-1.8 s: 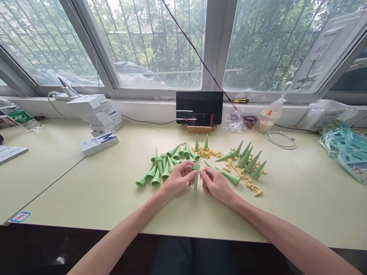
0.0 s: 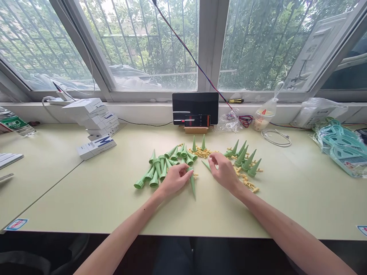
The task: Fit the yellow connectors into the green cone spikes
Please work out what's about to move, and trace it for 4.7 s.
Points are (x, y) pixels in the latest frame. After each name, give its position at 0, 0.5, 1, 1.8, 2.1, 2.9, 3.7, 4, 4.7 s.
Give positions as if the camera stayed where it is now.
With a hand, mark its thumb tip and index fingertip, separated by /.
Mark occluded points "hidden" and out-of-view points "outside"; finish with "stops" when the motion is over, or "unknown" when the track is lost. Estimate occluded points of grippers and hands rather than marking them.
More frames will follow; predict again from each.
small yellow screw piece: hidden hidden hidden (208, 155) (196, 169) (195, 170) (201, 164) stops
left hand: (194, 171)/(191, 175) (192, 168)/(192, 170) (192, 168)/(192, 171) (191, 167)/(191, 170) (191, 167)/(190, 170) (194, 172)/(196, 173) (192, 168)/(193, 166) (193, 171)/(194, 169) (191, 167)/(190, 167)
right hand: (211, 160)/(208, 161) (206, 160)/(205, 160) (204, 161)/(204, 162) (208, 158)/(205, 156) (197, 172)/(196, 174) (197, 172)/(195, 172) (201, 166)/(201, 169) stops

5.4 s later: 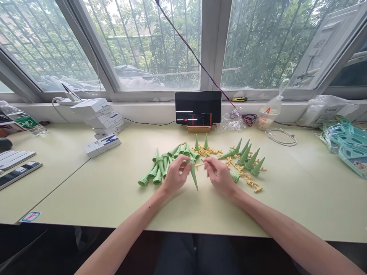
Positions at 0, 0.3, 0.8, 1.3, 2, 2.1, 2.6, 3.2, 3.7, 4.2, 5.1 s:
small yellow screw piece: (204, 161) (204, 161) (203, 161) (204, 162) (203, 162) (203, 162) (201, 165) (200, 168) stops
right hand: (205, 163)/(202, 165) (204, 164)/(203, 166) (204, 164)/(203, 167) (205, 164)/(203, 166) (204, 165)/(203, 167) (204, 165)/(202, 167) (203, 167)/(201, 167) (200, 169)/(200, 169) stops

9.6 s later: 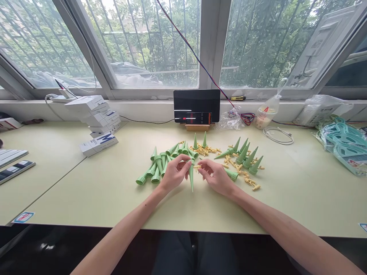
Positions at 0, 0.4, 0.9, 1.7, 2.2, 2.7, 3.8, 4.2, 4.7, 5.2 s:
green cone spike: (192, 176) (194, 171) (193, 166) (190, 164) stops
left hand: (193, 162)/(191, 162) (193, 170)/(198, 160) (196, 169)/(199, 166) (197, 167)/(195, 170) stops
right hand: (199, 169)/(197, 167) (201, 165)/(200, 168) (200, 165)/(200, 172) (198, 169)/(197, 171) (198, 170)/(196, 171) (198, 170)/(197, 174) (196, 172)/(194, 170) (196, 171)/(196, 176) (196, 172)/(195, 173) (196, 172)/(194, 170)

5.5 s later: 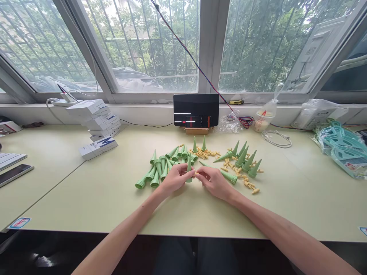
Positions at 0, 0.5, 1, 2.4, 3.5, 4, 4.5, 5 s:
right hand: (196, 174)/(194, 178) (196, 176)/(194, 175) (196, 175)/(195, 179) (196, 175)/(197, 180) (197, 175)/(201, 184) (196, 176)/(195, 178) (197, 175)/(199, 182) (196, 176)/(197, 179)

